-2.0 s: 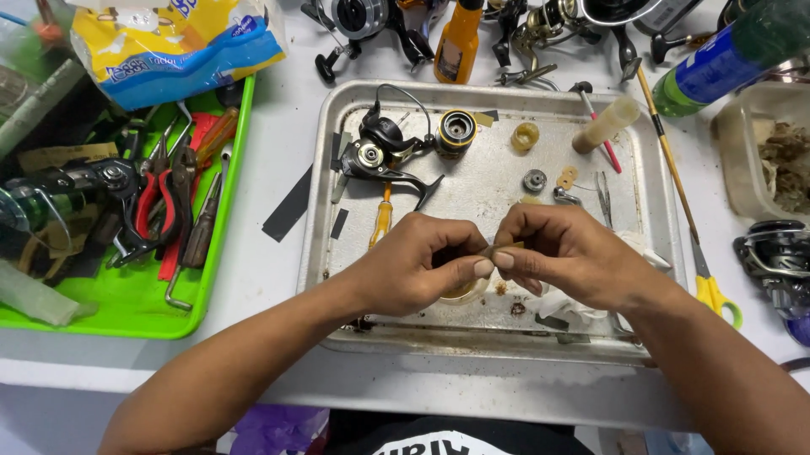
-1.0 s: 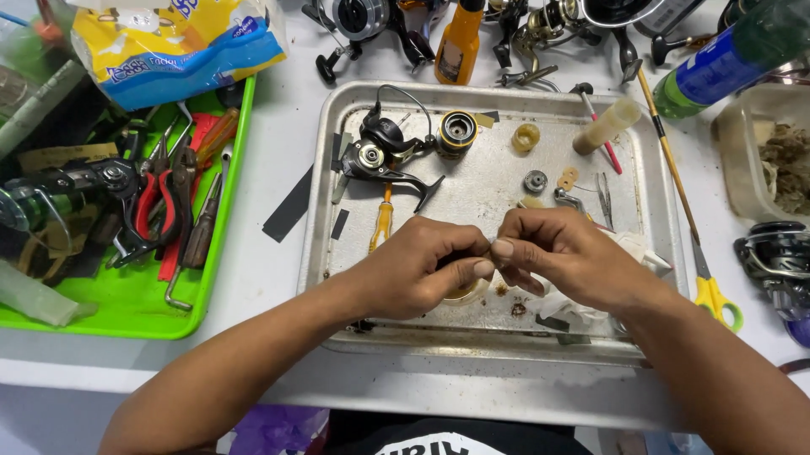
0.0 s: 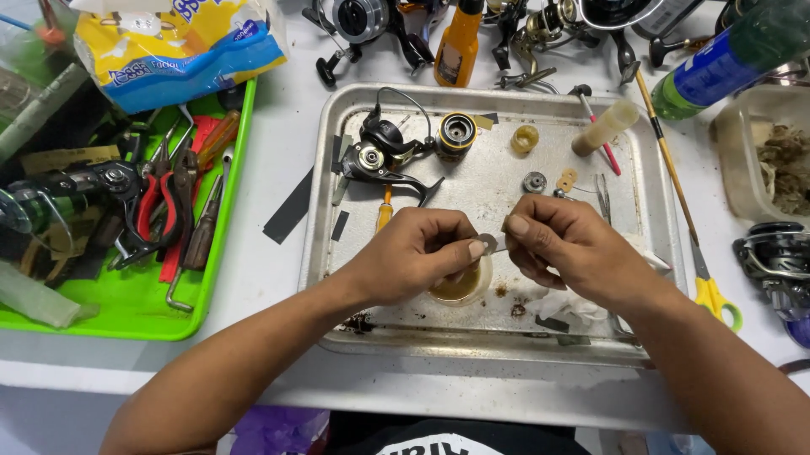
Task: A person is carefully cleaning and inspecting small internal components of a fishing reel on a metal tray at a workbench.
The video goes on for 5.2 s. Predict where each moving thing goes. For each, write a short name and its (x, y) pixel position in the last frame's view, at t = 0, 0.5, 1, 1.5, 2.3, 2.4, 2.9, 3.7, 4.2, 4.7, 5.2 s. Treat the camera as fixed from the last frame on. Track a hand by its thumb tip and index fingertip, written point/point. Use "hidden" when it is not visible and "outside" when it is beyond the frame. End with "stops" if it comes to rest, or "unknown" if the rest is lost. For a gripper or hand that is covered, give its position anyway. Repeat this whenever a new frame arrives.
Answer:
left hand: (477, 250)/(473, 267) (483, 261)/(481, 272) (479, 264)/(475, 267) (483, 264)/(483, 261) (481, 276)/(474, 273) (481, 279)/(474, 278) (481, 277)/(473, 274) (476, 274)/(471, 276) (474, 280)/(471, 282) stops
right hand: (513, 219)/(514, 252) (492, 244)/(497, 267) (490, 248)/(494, 263) (484, 250)/(495, 268) (482, 260)/(498, 284) (480, 262)/(496, 285) (485, 259)/(497, 283) (474, 255)/(494, 269) (480, 262)/(508, 268) (476, 263)/(507, 265) (474, 262)/(505, 272)

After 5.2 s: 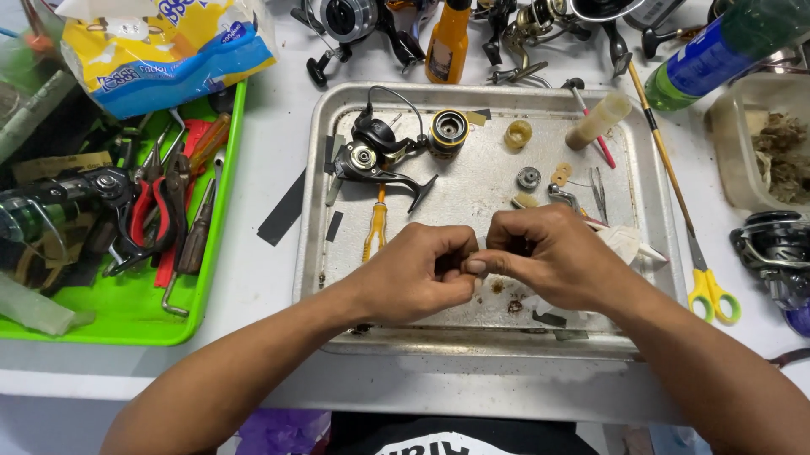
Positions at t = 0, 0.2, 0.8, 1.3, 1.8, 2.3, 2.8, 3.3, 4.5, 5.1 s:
left hand: (464, 279)/(464, 281) (467, 271)/(461, 271) (468, 252)/(474, 273) (472, 252)/(466, 274) (470, 251)/(464, 275) (472, 250)/(468, 272) (471, 251)/(471, 271) (470, 249)/(470, 271) (464, 241)/(468, 263) (471, 267)/(465, 272)
right hand: (467, 259)/(498, 269) (499, 226)/(520, 249) (481, 259)/(494, 268) (481, 269)/(494, 279) (477, 272)/(495, 281) (477, 270)/(496, 277) (468, 274)/(488, 281) (470, 275)/(488, 281) (483, 240)/(494, 254) (475, 253)/(494, 259)

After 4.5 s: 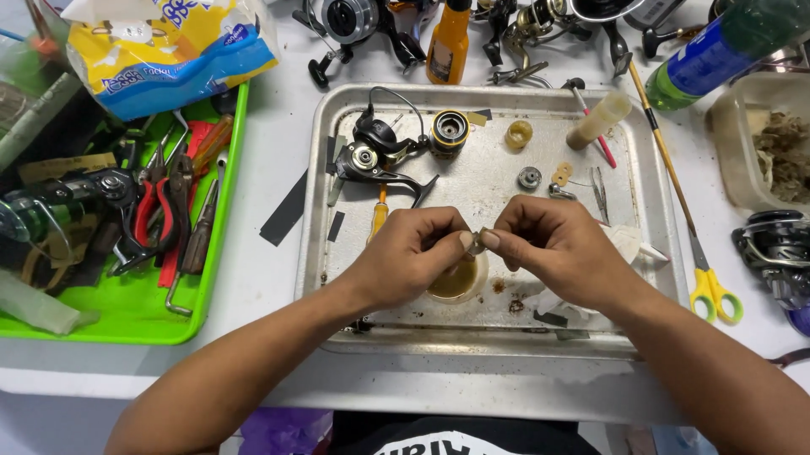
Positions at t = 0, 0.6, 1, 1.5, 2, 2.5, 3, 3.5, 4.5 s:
left hand: (465, 240)/(469, 262) (473, 266)/(467, 271) (478, 272)/(464, 274) (477, 270)/(467, 272) (479, 271)/(469, 273) (483, 273)/(470, 273) (481, 270)/(469, 270) (483, 271)/(468, 273) (474, 268)/(466, 271)

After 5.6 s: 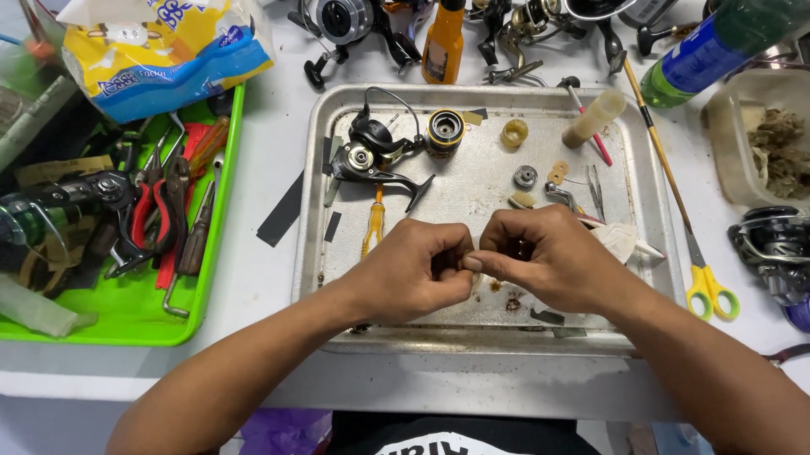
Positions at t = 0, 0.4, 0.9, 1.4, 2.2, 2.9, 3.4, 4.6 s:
left hand: (471, 277)/(464, 279) (476, 277)/(468, 275) (474, 284)/(467, 281) (474, 281)/(465, 281) (474, 277)/(466, 279) (463, 247)/(468, 264) stops
right hand: (468, 260)/(485, 267) (472, 261)/(492, 270) (473, 266)/(488, 277) (480, 269)/(495, 278) (471, 264)/(488, 274) (491, 245)/(485, 229) (475, 257)/(486, 268) (477, 255)/(484, 267)

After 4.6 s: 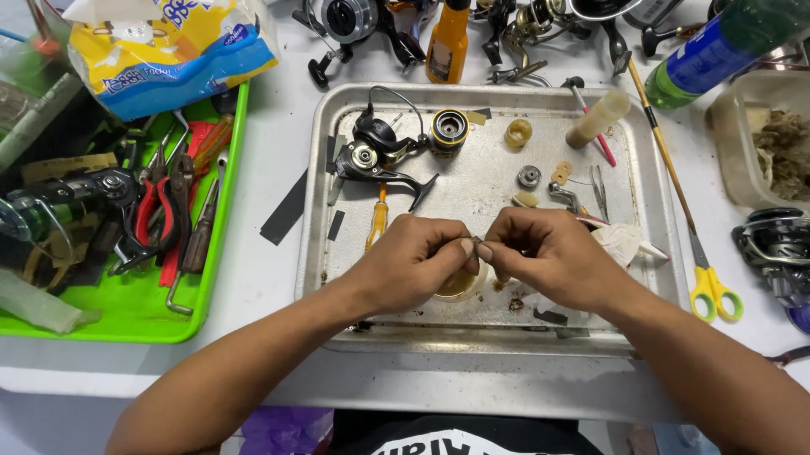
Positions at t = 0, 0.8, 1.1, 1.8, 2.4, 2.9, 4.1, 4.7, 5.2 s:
small gray sandpaper strip: hidden hidden hidden (486, 243) hidden hidden (485, 255) (502, 237) (502, 236)
left hand: (468, 243)/(474, 272) (474, 244)/(472, 275) (474, 246)/(472, 277) (471, 255)/(465, 281) (469, 264)/(460, 287) (468, 264)/(458, 287) (467, 266)/(453, 289) (468, 271)/(453, 296) (467, 273)/(449, 295)
right hand: (480, 254)/(487, 266) (478, 262)/(493, 276) (484, 250)/(501, 266) (480, 270)/(498, 282) (474, 281)/(494, 294) (478, 284)/(494, 296) (480, 280)/(497, 295) (474, 293)/(490, 305) (474, 296)/(491, 309)

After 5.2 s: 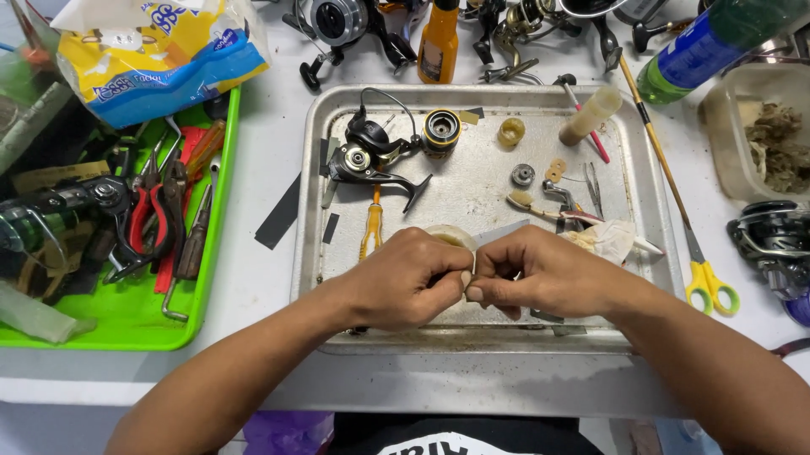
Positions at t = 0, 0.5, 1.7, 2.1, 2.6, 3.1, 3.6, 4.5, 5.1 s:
small gray sandpaper strip: (496, 235) (496, 235) (494, 236) (483, 243) stops
left hand: (461, 273)/(444, 296) (464, 272)/(446, 295) (463, 269)/(451, 292) (462, 268)/(451, 291) (463, 270)/(450, 294) (454, 243)/(447, 271) (461, 244)/(454, 271) (469, 252)/(456, 281) (470, 248)/(454, 280)
right hand: (469, 296)/(486, 308) (465, 295)/(485, 308) (471, 288)/(487, 303) (476, 284)/(491, 296) (476, 281)/(492, 294) (496, 233)/(507, 253) (467, 261)/(480, 276) (483, 265)/(493, 280) (473, 267)/(489, 282)

